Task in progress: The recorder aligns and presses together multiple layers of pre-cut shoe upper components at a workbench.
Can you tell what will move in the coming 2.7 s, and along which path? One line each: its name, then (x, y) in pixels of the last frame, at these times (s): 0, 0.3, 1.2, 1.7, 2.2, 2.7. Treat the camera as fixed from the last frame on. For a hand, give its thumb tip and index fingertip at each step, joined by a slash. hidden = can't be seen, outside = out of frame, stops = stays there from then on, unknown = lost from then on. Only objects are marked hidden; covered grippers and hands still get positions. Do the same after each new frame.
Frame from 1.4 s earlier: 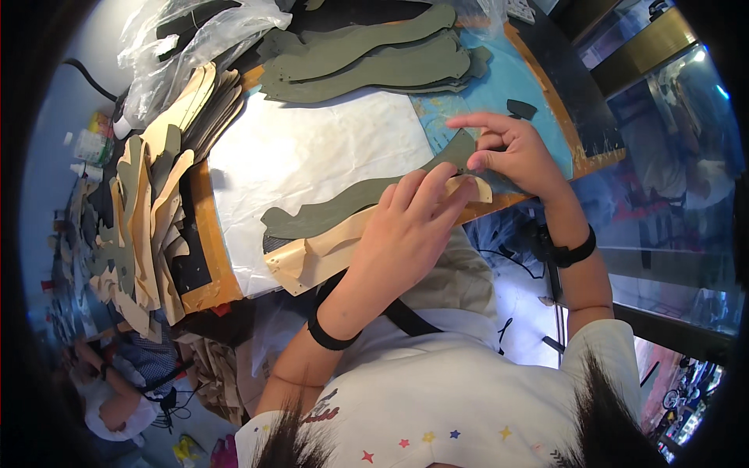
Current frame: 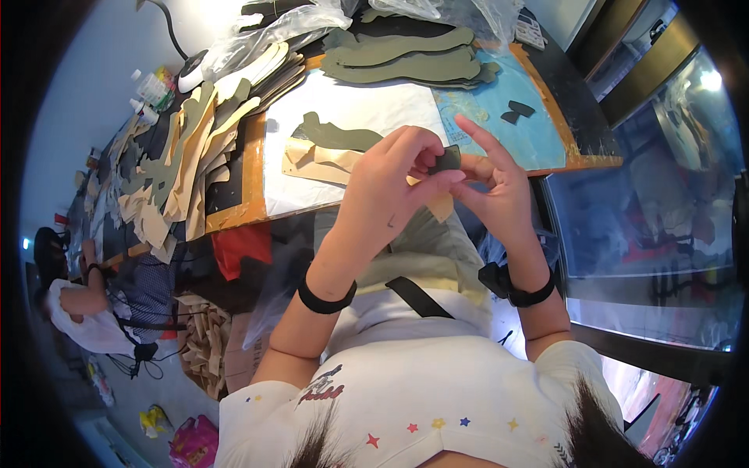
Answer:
dark green wavy shoe upper strip: (363, 142) (346, 151) (328, 179) (334, 194) (405, 193) (400, 192)
tan wavy backing strip: (342, 166) (329, 176) (313, 215) (321, 236) (419, 223) (419, 211)
left hand: (453, 175)/(437, 151) (436, 177)/(425, 156) (421, 186)/(428, 140) (423, 170)/(420, 128) (397, 140)/(405, 131) (377, 128)/(388, 132)
right hand: (442, 182)/(455, 116) (431, 193)/(442, 131) (439, 184)/(442, 162) (426, 150)/(444, 140) (417, 131)/(418, 114) (414, 139)/(413, 130)

